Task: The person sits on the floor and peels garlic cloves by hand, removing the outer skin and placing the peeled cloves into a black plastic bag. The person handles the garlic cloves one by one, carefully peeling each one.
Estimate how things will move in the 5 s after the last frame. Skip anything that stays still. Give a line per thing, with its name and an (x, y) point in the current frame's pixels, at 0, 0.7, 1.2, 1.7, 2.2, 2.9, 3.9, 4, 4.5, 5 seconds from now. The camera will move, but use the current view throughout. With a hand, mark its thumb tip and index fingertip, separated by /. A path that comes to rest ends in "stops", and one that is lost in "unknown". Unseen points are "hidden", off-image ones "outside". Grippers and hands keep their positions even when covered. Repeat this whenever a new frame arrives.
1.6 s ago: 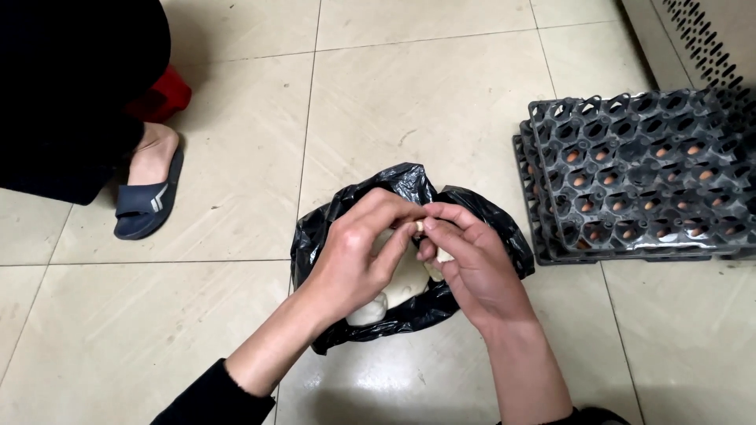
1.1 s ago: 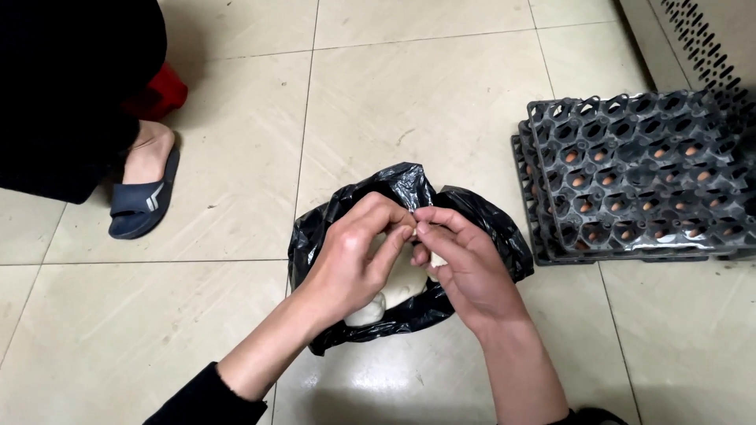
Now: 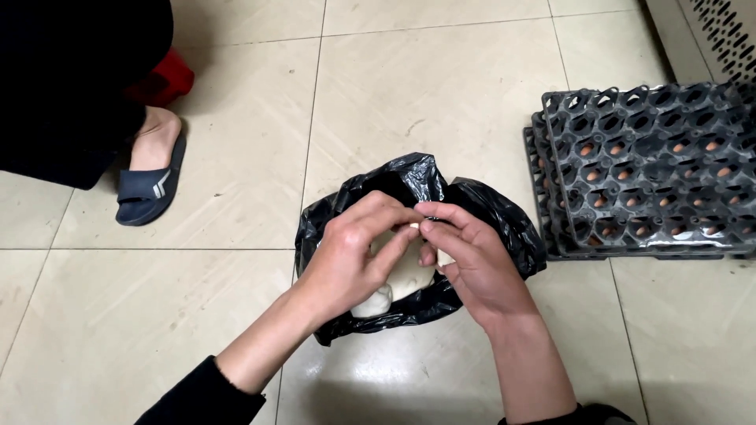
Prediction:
small pale dough-like lump: (445, 256) (466, 217) (425, 223) (418, 239) (449, 226) (446, 255) (447, 248) stops
tiny pale pellet: hidden hidden hidden hidden (403, 208) (419, 223) stops
left hand: (417, 229)/(422, 222) (396, 217)/(405, 204) (420, 233)/(429, 211) (411, 229)/(419, 225) (399, 208)/(415, 199) (416, 223)/(425, 217) (413, 219)/(424, 214) (413, 219)/(424, 215) (419, 226)/(428, 220) (416, 228)/(422, 219)
right hand: (425, 226)/(417, 209) (476, 199)/(453, 198) (428, 221)/(419, 209) (419, 228)/(408, 231) (446, 228)/(432, 207) (425, 227)/(420, 215) stops

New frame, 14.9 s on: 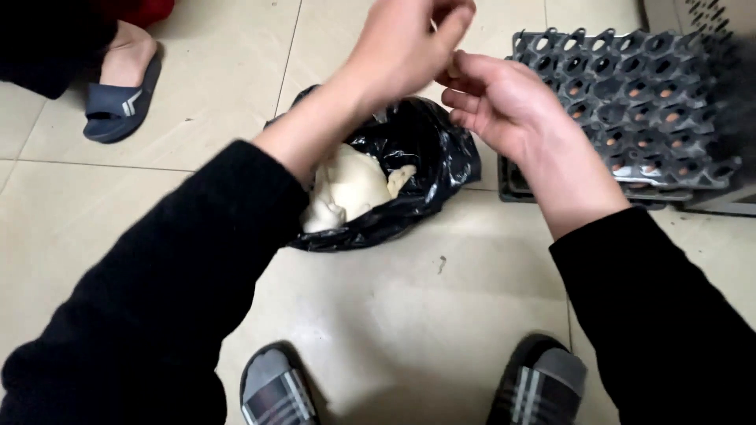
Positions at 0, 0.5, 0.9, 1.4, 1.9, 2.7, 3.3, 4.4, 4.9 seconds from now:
small pale dough-like lump: hidden (481, 105) (442, 110) (406, 115) (377, 119) (384, 145) (378, 155) hidden hidden
right hand: (451, 58)/(448, 63) (481, 98)/(471, 107) (426, 48)/(429, 59) (348, 105)/(376, 136) (380, 108)/(376, 112) (387, 144)/(376, 139) (384, 157)/(373, 169) (382, 165)/(377, 155) (376, 160)/(366, 158)

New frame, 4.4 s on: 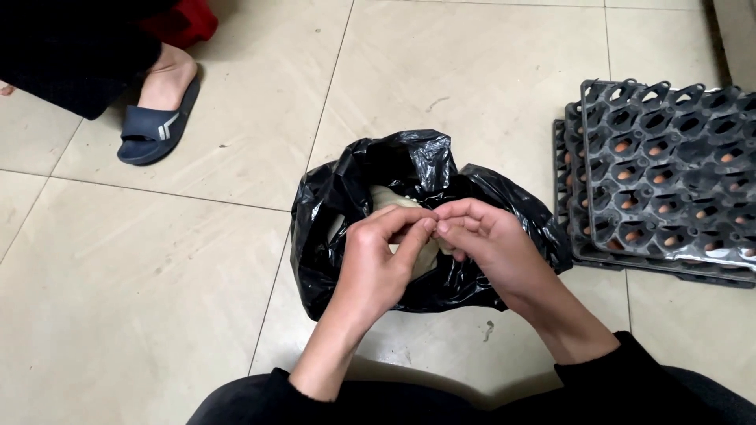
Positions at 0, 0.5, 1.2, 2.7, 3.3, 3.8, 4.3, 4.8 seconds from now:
left hand: (429, 223)/(439, 215) (423, 226)/(430, 223) (427, 227)/(435, 222) (427, 227)/(437, 227) stops
right hand: (439, 228)/(431, 214) (435, 224)/(421, 218) (438, 227)/(423, 230) (443, 218)/(427, 218) (440, 223)/(429, 219) (443, 219)/(431, 215) (440, 222)/(432, 210) (442, 223)/(434, 207)

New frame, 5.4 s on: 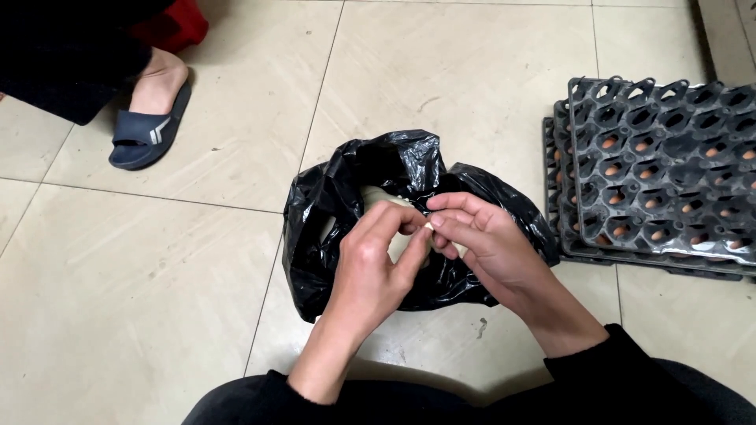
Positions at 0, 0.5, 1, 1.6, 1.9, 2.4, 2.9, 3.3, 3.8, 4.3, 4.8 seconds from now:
small pale dough-like lump: (459, 249) (460, 248) (457, 248) (457, 247) (455, 249) (455, 250) (456, 250) (460, 244) (456, 232) (440, 220) (427, 222)
tiny pale pellet: (429, 226) (428, 222) (426, 221) (428, 221) (426, 221) (426, 223) (428, 224) (417, 208) (403, 189) hidden hidden
left hand: (427, 232)/(428, 228) (425, 226)/(426, 215) (424, 227)/(428, 217) (420, 225)/(426, 223) (423, 226)/(426, 221) (418, 227)/(425, 225) (425, 231)/(434, 222) (380, 201)/(384, 221) (389, 208)/(401, 197) (433, 236)/(434, 209) (420, 225)/(427, 211)
right hand: (433, 223)/(426, 204) (432, 223)/(427, 201) (433, 223)/(426, 202) (434, 220)/(425, 204) (432, 223)/(425, 202) (430, 225)/(424, 205) (434, 219)/(423, 207) (450, 229)/(436, 202) (452, 218)/(435, 203) (444, 202)/(425, 227) (434, 217)/(416, 229)

